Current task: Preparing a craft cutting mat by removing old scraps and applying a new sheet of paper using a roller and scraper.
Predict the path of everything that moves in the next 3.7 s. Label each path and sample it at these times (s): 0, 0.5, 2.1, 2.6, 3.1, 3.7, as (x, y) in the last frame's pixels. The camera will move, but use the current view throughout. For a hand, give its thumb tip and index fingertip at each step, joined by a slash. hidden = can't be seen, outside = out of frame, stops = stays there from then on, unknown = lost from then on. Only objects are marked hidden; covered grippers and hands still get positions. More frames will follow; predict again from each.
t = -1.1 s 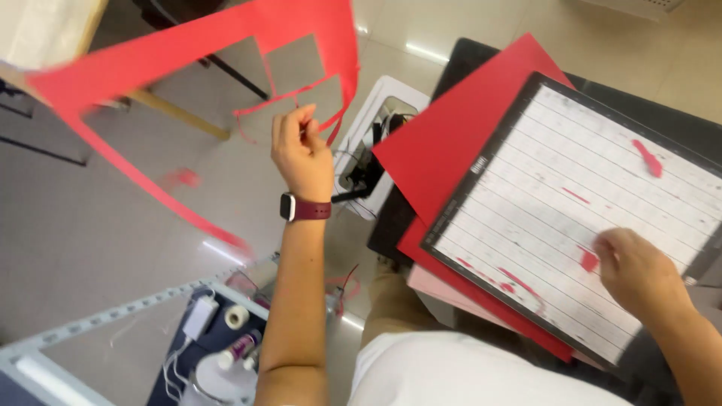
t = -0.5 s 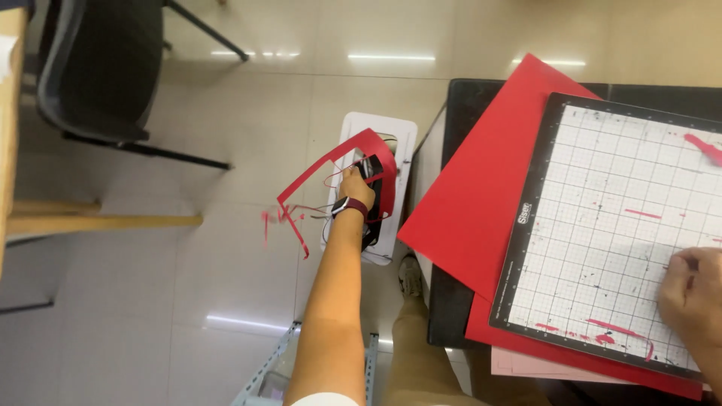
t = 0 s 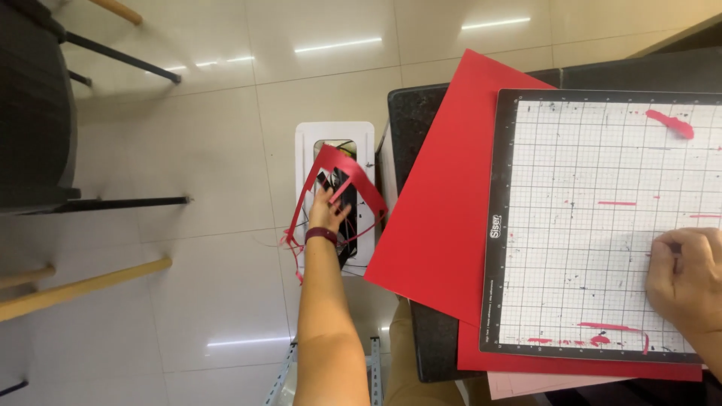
red cut-out paper frame: (335, 164) (390, 293) stops
small square red paper scrap: (662, 249) (662, 249) (662, 249) (662, 249) (662, 249) (657, 224)
left hand: (333, 190)/(325, 187) (313, 187)/(308, 175) (694, 103)/(700, 105) (714, 125)/(705, 113) outside/(695, 218) (720, 310)/(695, 218)
right hand: (666, 240)/(665, 242) (673, 237)/(672, 232) outside outside outside (693, 280)/(690, 238)

